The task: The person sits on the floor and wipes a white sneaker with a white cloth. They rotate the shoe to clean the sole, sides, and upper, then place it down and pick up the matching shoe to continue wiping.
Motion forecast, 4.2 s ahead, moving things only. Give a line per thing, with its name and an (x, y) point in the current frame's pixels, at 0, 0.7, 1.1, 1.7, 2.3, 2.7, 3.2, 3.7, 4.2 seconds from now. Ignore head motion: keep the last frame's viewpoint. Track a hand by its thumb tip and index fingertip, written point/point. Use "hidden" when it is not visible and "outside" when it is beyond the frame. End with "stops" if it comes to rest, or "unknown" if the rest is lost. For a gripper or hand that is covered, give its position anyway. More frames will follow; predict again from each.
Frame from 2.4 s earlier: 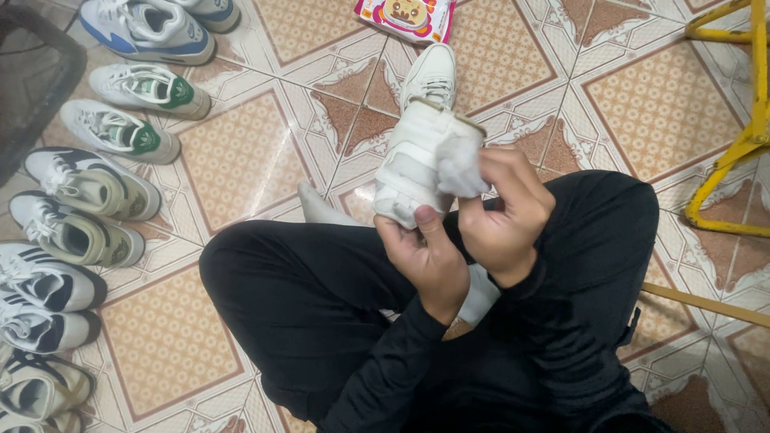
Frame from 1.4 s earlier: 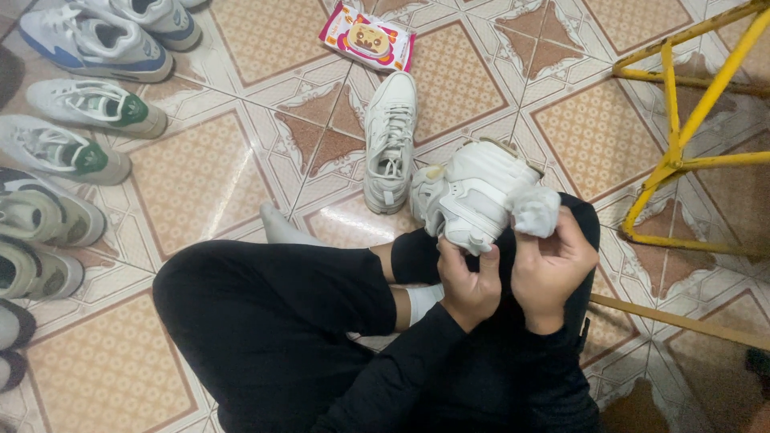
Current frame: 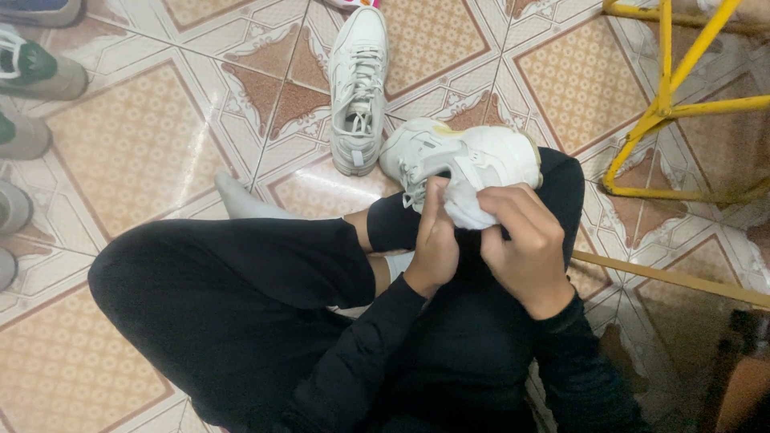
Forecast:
white sneaker with tan sole: (463, 162) (421, 146) (423, 151) (412, 149) (386, 174) (365, 216) (365, 225) (361, 221) (355, 225)
crumpled white cloth: (467, 202) (444, 199) (458, 174) (426, 211) (448, 211) (397, 219) (421, 204) (363, 247) (382, 231)
left hand: (442, 199)/(461, 203) (360, 169)/(385, 132) (362, 172)/(380, 139) (348, 171)/(377, 141) (312, 192)/(339, 162) (320, 272)/(331, 253) (317, 280)/(329, 265) stops
right hand: (483, 208)/(472, 201) (439, 187)/(443, 193) (456, 172)/(457, 176) (420, 203)/(425, 216) (442, 208)/(447, 214) (419, 219)/(411, 226) (430, 212)/(426, 208) (388, 255)/(371, 246) (404, 239)/(392, 234)

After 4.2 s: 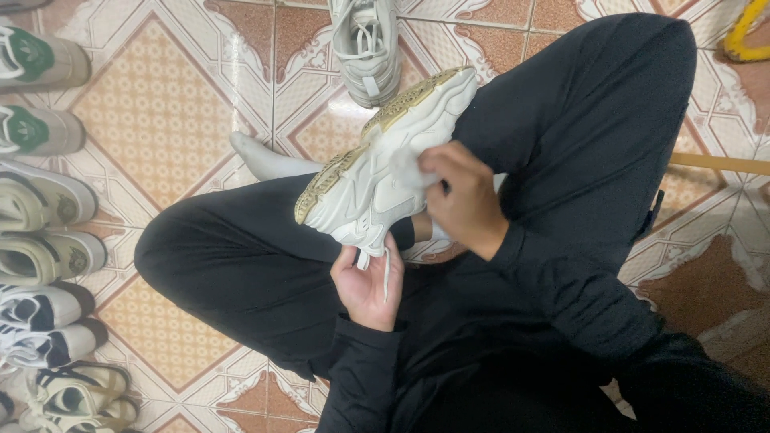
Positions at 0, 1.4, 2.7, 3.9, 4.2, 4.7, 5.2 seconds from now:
white sneaker with tan sole: (383, 166) (396, 204) (356, 128) (370, 129) (366, 130) (360, 159) (381, 202)
crumpled white cloth: (409, 172) (513, 124) (419, 88) (443, 130) (444, 123) (474, 115) (437, 166)
left hand: (347, 233)/(360, 215) (347, 284)/(352, 263) (349, 103)/(329, 137) (344, 104)/(327, 128) (340, 107)/(324, 132) (338, 138)/(314, 168) (366, 163)/(346, 178)
right hand: (437, 176)/(421, 174) (531, 123)/(515, 125) (453, 91)/(432, 83) (468, 128)/(453, 129) (474, 125)/(452, 122) (469, 131)/(468, 120) (430, 178)/(434, 176)

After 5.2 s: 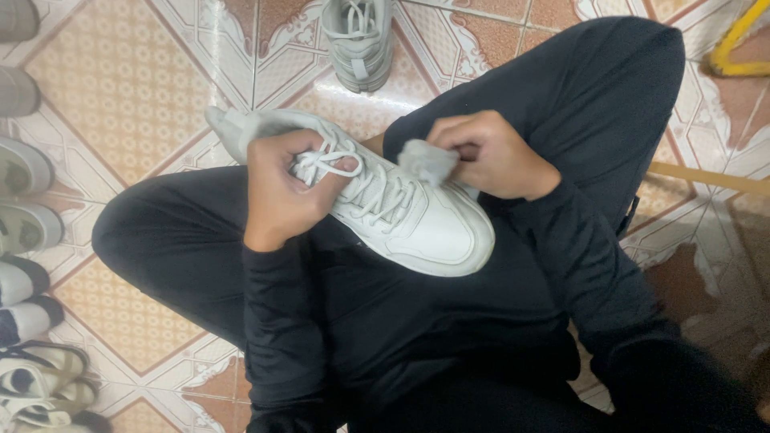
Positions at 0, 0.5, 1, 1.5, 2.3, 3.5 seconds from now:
white sneaker with tan sole: (367, 195) (380, 147) (422, 101) (395, 115) (358, 117) (442, 119)
crumpled white cloth: (427, 161) (445, 179) (431, 100) (420, 65) (398, 170) (450, 150)
left hand: (353, 153)/(332, 167) (358, 110)/(344, 136) (373, 122)/(373, 111) (354, 149)/(355, 135) (315, 166)/(322, 151) (405, 175)/(374, 160)
right hand: (419, 173)/(423, 171) (470, 173)/(443, 176) (478, 105)/(438, 88) (467, 70)/(433, 58) (416, 167)/(402, 170) (481, 159)/(432, 156)

